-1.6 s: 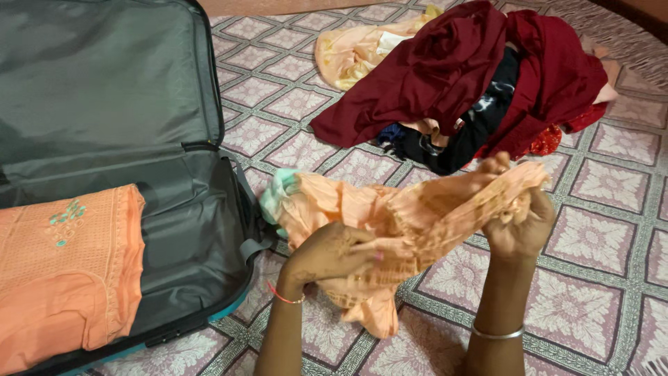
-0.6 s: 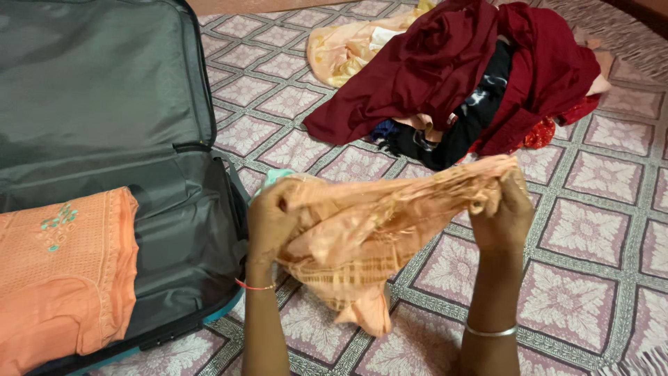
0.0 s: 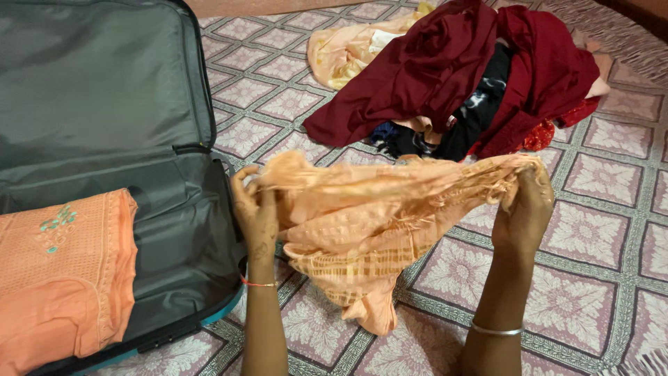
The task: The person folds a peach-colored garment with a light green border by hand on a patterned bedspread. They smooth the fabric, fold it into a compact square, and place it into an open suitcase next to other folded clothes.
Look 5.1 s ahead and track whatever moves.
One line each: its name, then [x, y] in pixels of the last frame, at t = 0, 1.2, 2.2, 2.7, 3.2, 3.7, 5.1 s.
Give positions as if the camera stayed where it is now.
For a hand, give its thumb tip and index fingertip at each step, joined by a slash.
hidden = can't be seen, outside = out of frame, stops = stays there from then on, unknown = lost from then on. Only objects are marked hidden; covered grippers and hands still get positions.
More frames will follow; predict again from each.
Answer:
peach and mint green scarf: [371, 219] [343, 213] [333, 195] [346, 190] [345, 200] [353, 197] [359, 209]
left hand: [271, 182]/[258, 168] [345, 198]/[326, 165] [298, 179]/[292, 163] [334, 192]/[330, 172] [323, 188]/[309, 166] [343, 205]/[345, 182] [256, 205]/[249, 184]
right hand: [529, 167]/[523, 154] [353, 231]/[354, 214] [369, 201]/[370, 186] [412, 174]/[393, 178] [411, 172]/[397, 177] [438, 166]/[421, 152] [512, 113]/[509, 129]

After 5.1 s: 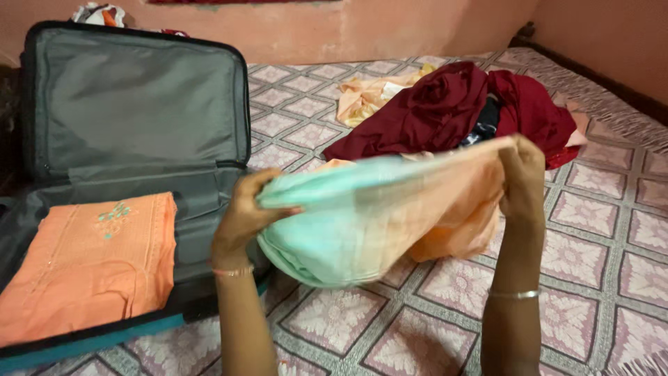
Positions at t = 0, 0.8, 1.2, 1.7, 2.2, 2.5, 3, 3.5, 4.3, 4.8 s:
peach and mint green scarf: [378, 214] [387, 226] [380, 237] [369, 219] [374, 226] [374, 234] [356, 221] [360, 208] [368, 229] [365, 230]
left hand: [294, 205]/[289, 188] [289, 180]/[285, 176] [398, 187]/[396, 182] [307, 163]/[294, 156] [370, 186]/[374, 182] [385, 188]/[382, 181] [333, 137]/[323, 149] [271, 130]/[270, 142] [358, 171]/[357, 157] [364, 184]/[367, 174]
right hand: [504, 144]/[501, 157] [479, 147]/[473, 150] [420, 206]/[402, 184] [456, 167]/[447, 156] [447, 154]/[438, 135] [437, 157]/[422, 140] [395, 185]/[391, 177] [446, 145]/[441, 144] [424, 157]/[420, 169] [423, 153]/[430, 146]

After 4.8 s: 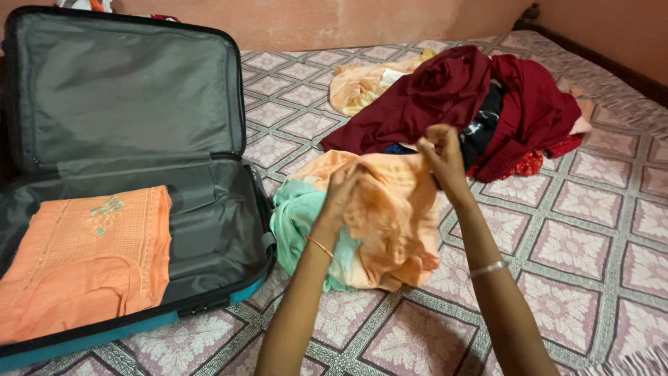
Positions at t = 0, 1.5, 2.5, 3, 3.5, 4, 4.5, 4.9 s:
peach and mint green scarf: [363, 219] [361, 196] [372, 212] [367, 218] [342, 192] [372, 229] [380, 218] [367, 216]
left hand: [362, 173]/[366, 163] [279, 124]/[280, 132] [309, 155]/[303, 148] [380, 139]/[389, 125] [225, 111]/[220, 101] [372, 164]/[383, 150] [357, 140]/[367, 128] [204, 87]/[205, 84]
right hand: [423, 141]/[430, 134] [460, 141]/[450, 145] [479, 129]/[467, 131] [397, 164]/[404, 142] [451, 161]/[451, 155] [419, 138]/[422, 131] [451, 193]/[418, 171] [454, 189]/[447, 179]

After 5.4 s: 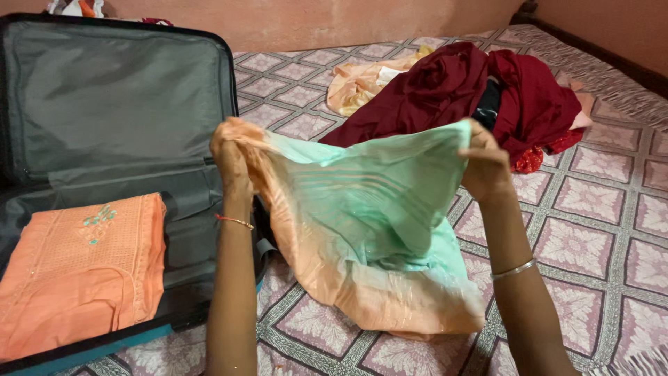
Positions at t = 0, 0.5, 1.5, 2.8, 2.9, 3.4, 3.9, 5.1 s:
peach and mint green scarf: [365, 225] [370, 234] [358, 243] [346, 233] [346, 237] [383, 260] [359, 239] [371, 260]
left hand: [230, 132]/[236, 128] [225, 142]/[234, 122] [227, 173]/[223, 162] [175, 131]/[182, 137] [196, 136]/[197, 143] [380, 186]/[383, 175] [226, 133]/[219, 129] [350, 165]/[345, 162]
right hand: [457, 151]/[457, 135] [447, 141]/[446, 129] [432, 134]/[431, 127] [446, 197]/[436, 195] [451, 169]/[442, 161] [401, 162]/[406, 147] [414, 174]/[411, 166] [383, 197]/[379, 179]

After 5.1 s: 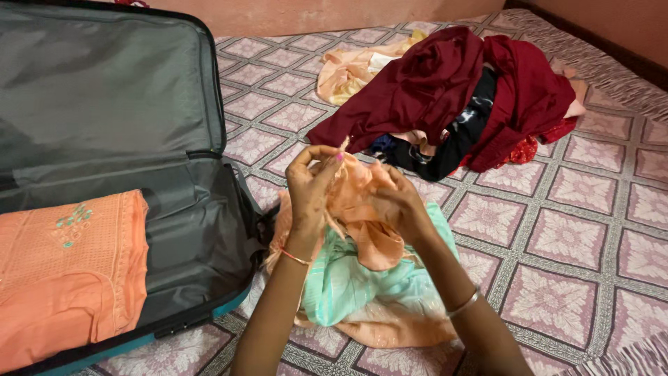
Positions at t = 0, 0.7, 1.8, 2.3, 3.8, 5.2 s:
peach and mint green scarf: [365, 256] [367, 266] [364, 261] [370, 261] [382, 257] [374, 242]
left hand: [342, 158]/[336, 155] [362, 222]/[376, 209] [347, 208]/[346, 196] [371, 223]/[372, 217] [323, 199]/[311, 184] [316, 204]/[323, 192]
right hand: [376, 191]/[372, 172] [369, 210]/[364, 180] [378, 221]/[365, 192] [378, 214]/[371, 204] [502, 246]/[490, 267] [427, 198]/[422, 188]

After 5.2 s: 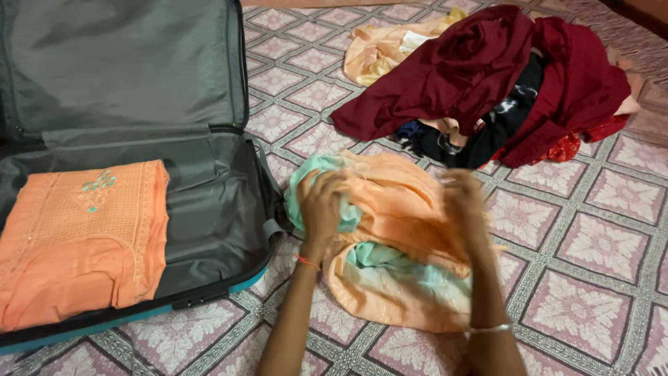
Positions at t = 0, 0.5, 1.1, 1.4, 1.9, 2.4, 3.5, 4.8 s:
peach and mint green scarf: [391, 235] [385, 238] [402, 234] [408, 229] [401, 241] [383, 237] [391, 240] [397, 247]
left hand: [335, 192]/[342, 181] [382, 214]/[375, 211] [321, 216]/[316, 201] [272, 195]/[273, 188] [349, 238]/[345, 218] [319, 218]/[307, 203] [328, 199]/[323, 176] [351, 194]/[360, 178]
right hand: [451, 193]/[446, 182] [417, 206]/[402, 200] [523, 188]/[509, 181] [580, 196]/[566, 196] [555, 188]/[545, 190] [390, 217]/[389, 214] [386, 224]/[385, 188] [415, 203]/[415, 198]

